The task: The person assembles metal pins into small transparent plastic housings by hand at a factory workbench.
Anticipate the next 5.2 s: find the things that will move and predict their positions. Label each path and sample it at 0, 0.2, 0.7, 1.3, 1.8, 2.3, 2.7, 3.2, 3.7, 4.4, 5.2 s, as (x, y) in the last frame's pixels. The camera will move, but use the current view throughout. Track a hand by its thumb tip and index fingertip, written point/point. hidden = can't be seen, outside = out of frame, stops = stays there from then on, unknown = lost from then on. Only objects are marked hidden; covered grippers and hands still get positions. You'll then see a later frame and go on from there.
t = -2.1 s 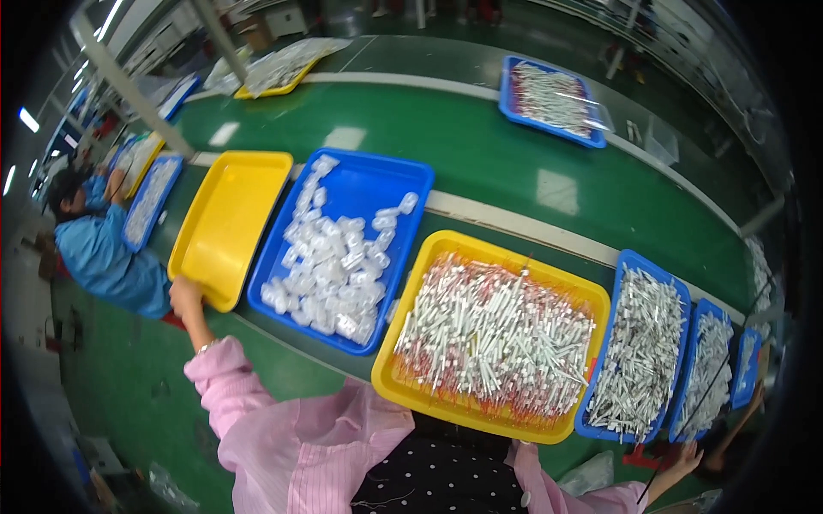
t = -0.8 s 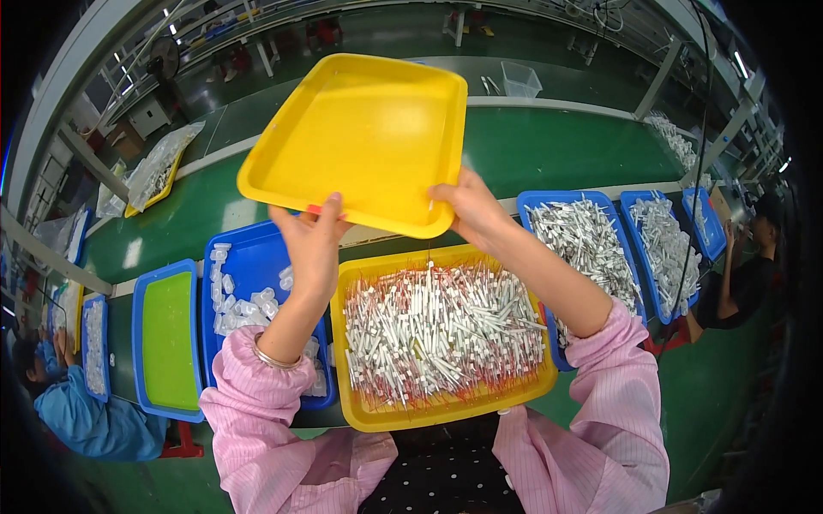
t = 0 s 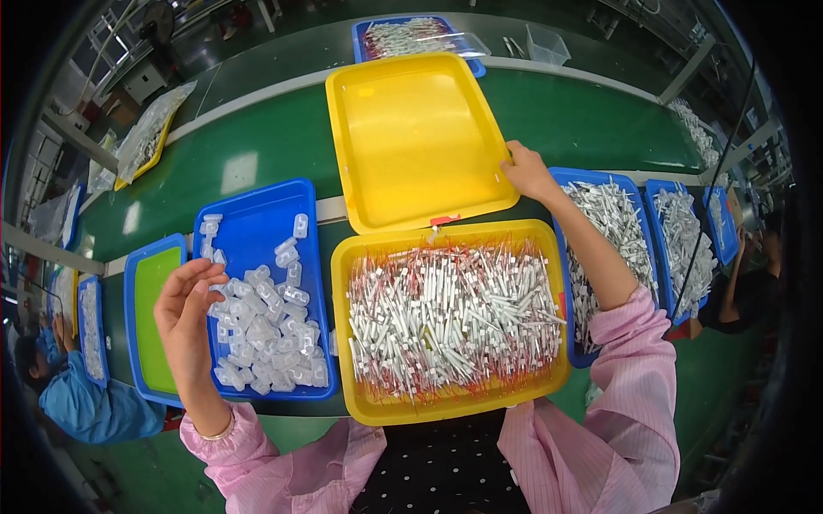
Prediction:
empty yellow tray: (418, 141) (430, 158) stops
small white sleeved pin: (433, 235) (433, 235) (433, 235) (407, 192) hidden hidden hidden hidden hidden hidden hidden
clear plastic housing: hidden hidden hidden (337, 264) (371, 261) (431, 263) (434, 276) (427, 268) (427, 269) (431, 268) (438, 286)
white pin with dark wire: hidden hidden hidden hidden hidden (580, 236) (596, 231) (491, 290) (494, 282) (478, 289) (462, 293)
left hand: (203, 282)/(205, 260) (212, 277)/(213, 261) (288, 241)/(282, 240) (323, 251)/(326, 260) (366, 253)/(373, 227) (424, 270)/(436, 235) (418, 285)/(443, 238) (415, 276)/(437, 236) (416, 279)/(429, 240) (422, 280)/(428, 239) (433, 299)/(441, 268)
right hand: (503, 156)/(507, 145) (531, 176)/(536, 180) (566, 230)/(562, 227) (430, 202)/(433, 195) (549, 234)/(550, 221) (584, 237)/(586, 236) (596, 234)/(597, 236) (511, 297)/(511, 282) (501, 290)/(508, 274) (499, 300)/(503, 283) (476, 301)/(484, 293)

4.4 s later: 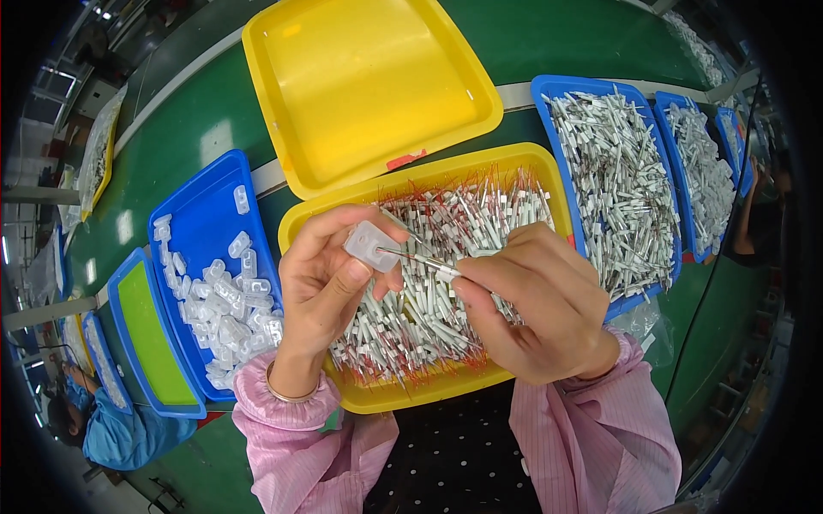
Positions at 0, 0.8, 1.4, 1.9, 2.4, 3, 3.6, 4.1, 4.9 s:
clear plastic housing: (373, 245) (392, 265) (404, 271) (347, 213) (364, 254) (391, 293) (388, 298) (371, 299) (393, 283)
white pin with dark wire: (444, 270) (427, 269) (425, 275) (382, 204) (404, 266) (425, 324) (424, 329) (398, 345) (432, 291)
white pin with red wire: hidden hidden hidden hidden (521, 321) (465, 288) (460, 293) (440, 305) (447, 267)
left hand: (363, 266)/(363, 204) (388, 283)/(390, 240) (408, 289)/(400, 260) (343, 231)/(335, 194) (340, 269)/(358, 215) (369, 304)/(398, 255) (360, 306)/(395, 256) (336, 302)/(386, 258) (390, 301)/(383, 249)
right hand: (478, 277)/(479, 261) (449, 276)/(457, 266) (446, 286)/(450, 280) (482, 349)/(477, 341) (495, 336)/(489, 325) (484, 296)/(486, 274) (477, 303)/(477, 298) (469, 311)/(464, 301) (462, 269)/(456, 238)

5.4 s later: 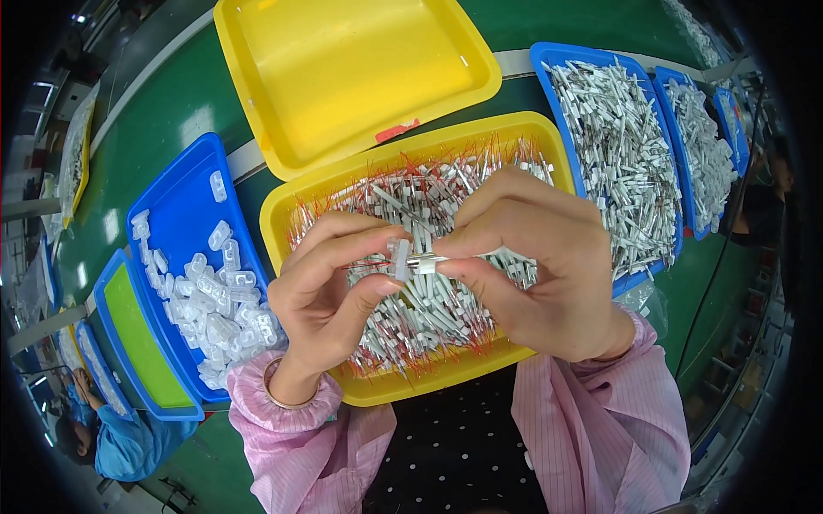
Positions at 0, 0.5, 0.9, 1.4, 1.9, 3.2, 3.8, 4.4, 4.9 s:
clear plastic housing: (400, 260) (400, 261) (404, 261) (330, 91) (308, 94) stops
white pin with dark wire: (428, 267) (430, 265) (426, 271) (361, 84) (334, 91) stops
white pin with red wire: (427, 257) (424, 254) (424, 261) (359, 69) (333, 81) stops
clear plastic housing: hidden hidden hidden (213, 190) (215, 190) (388, 243) (366, 259) (376, 259) (373, 258)
white pin with dark wire: hidden hidden hidden hidden hidden (548, 223) (493, 258) (478, 276) (477, 284)
left hand: (400, 282)/(391, 233) (403, 285)/(390, 239) (406, 279)/(401, 250) (325, 85)/(316, 87) (211, 192)/(201, 186) (370, 256)/(389, 179) (352, 276)/(370, 199) (372, 284)/(378, 214) (370, 282)/(371, 217)
right hand: (461, 264)/(450, 244) (455, 249)/(450, 246) (458, 262)/(447, 251) (485, 253)/(484, 216) (626, 170)/(628, 157) (568, 243)/(574, 207) (518, 257)/(525, 240) (520, 286)/(523, 263) (517, 287)/(527, 265)

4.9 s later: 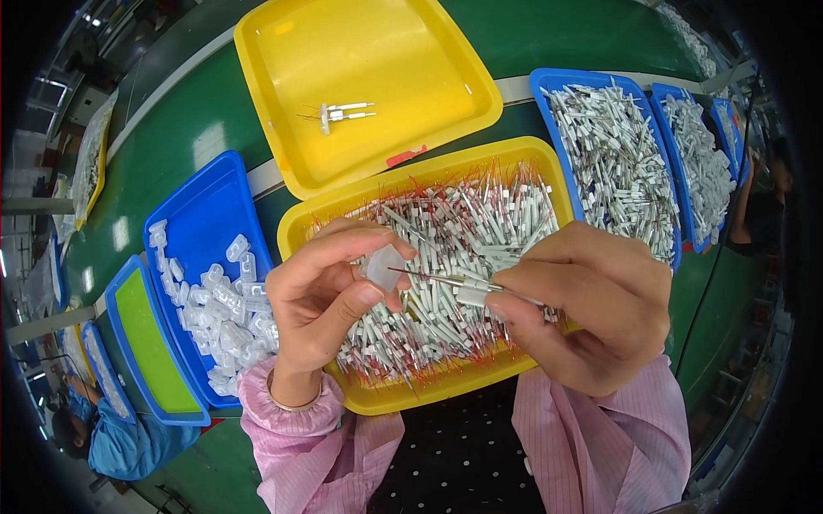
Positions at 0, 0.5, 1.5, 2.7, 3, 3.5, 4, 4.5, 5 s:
clear plastic housing: (385, 267) (399, 277) (340, 210) (365, 256) (369, 257) (380, 258) (382, 255) (359, 197) (325, 118)
white pin with dark wire: (475, 290) (439, 276) (379, 192) (411, 268) (420, 269) (434, 257) (438, 252) (401, 178) (342, 130)
white pin with red wire: hidden hidden hidden (472, 276) (449, 292) (453, 279) (448, 278) (411, 198) (350, 123)
left hand: (381, 290)/(383, 233) (397, 295)/(399, 243) (344, 226)/(332, 188) (366, 286)/(372, 220) (371, 287)/(373, 224) (384, 293)/(383, 230) (386, 286)/(378, 233) (364, 220)/(363, 184) (295, 164)/(278, 146)
right hand: (511, 294)/(517, 272) (472, 274)/(470, 259) (451, 320)/(449, 311) (478, 284)/(485, 263) (462, 307)/(472, 293) (446, 293)/(442, 263) (427, 275)/(428, 261) (482, 228)/(476, 221) (609, 181)/(613, 169)

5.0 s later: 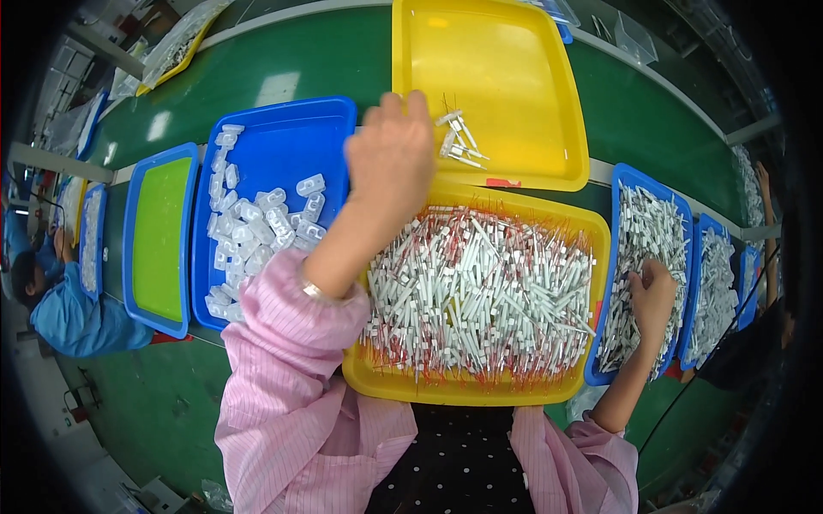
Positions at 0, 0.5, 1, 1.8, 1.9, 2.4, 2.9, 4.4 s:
clear plastic housing: hidden (319, 173) (467, 184) (496, 215) (495, 217) (494, 217) (493, 217) (497, 250)
white pin with dark wire: hidden hidden (613, 259) (549, 263) (547, 265) (552, 264) (556, 267) (517, 262)
left hand: (414, 140)/(408, 116) (313, 182)/(308, 172) (457, 186)/(470, 172) (475, 225)/(483, 217) (472, 225)/(481, 217) (471, 225)/(479, 220) (470, 225)/(478, 222) (485, 263)/(503, 230)
right hand: (639, 278)/(646, 269) (686, 273)/(686, 280) (631, 275)/(630, 255) (553, 288)/(573, 270) (551, 289)/(573, 272) (549, 288)/(571, 273) (551, 292)/(577, 275) (532, 268)/(535, 264)

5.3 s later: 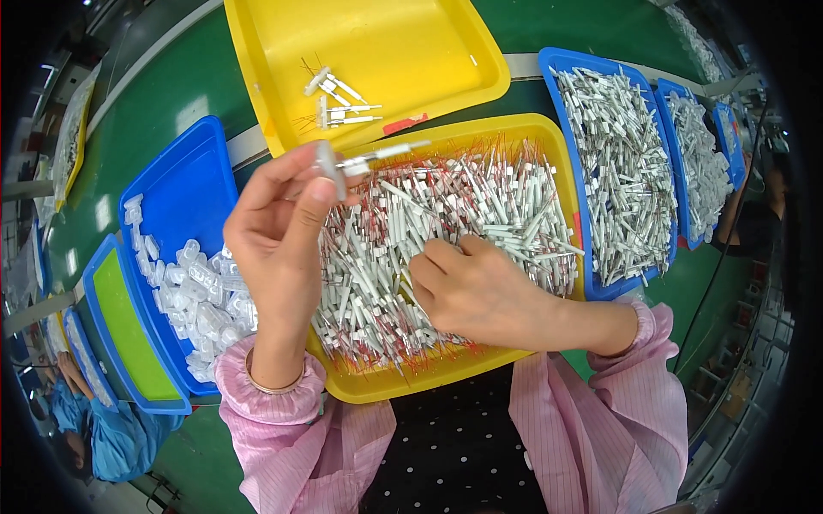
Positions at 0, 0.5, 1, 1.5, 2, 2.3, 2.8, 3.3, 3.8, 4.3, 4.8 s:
clear plastic housing: (331, 171) (361, 192) (372, 212) (380, 219) (400, 229) (411, 239) (327, 66) (334, 78) stops
white pin with dark wire: (370, 158) (403, 181) (413, 224) (437, 232) (460, 232) (469, 250) (359, 57) (360, 86) stops
white pin with red wire: hidden (516, 238) (498, 237) (434, 256) (466, 247) (465, 256) (358, 70) (355, 94) stops
clear plastic housing: hidden hidden hidden hidden hidden hidden hidden hidden (323, 195) (378, 219) (381, 227)
white pin with dark wire: hidden hidden hidden hidden hidden hidden hidden hidden (591, 174) (493, 210) (483, 217)
left hand: (319, 177)/(310, 145) (348, 212)/(362, 165) (363, 239)/(376, 181) (382, 248)/(381, 185) (406, 258)/(392, 202) (418, 270)/(403, 222) (329, 77)/(307, 71) (185, 249)/(180, 241) (304, 197)/(310, 151) (351, 231)/(380, 165) (352, 241)/(384, 173)
right hand: (449, 298)/(447, 288) (495, 249)/(494, 223) (482, 244)/(490, 216) (460, 275)/(462, 255) (447, 254)/(456, 232) (447, 250)/(454, 237) (609, 153)/(610, 127) (628, 153)/(635, 155) (609, 181)/(612, 158) (511, 225)/(517, 198) (512, 225)/(518, 202)

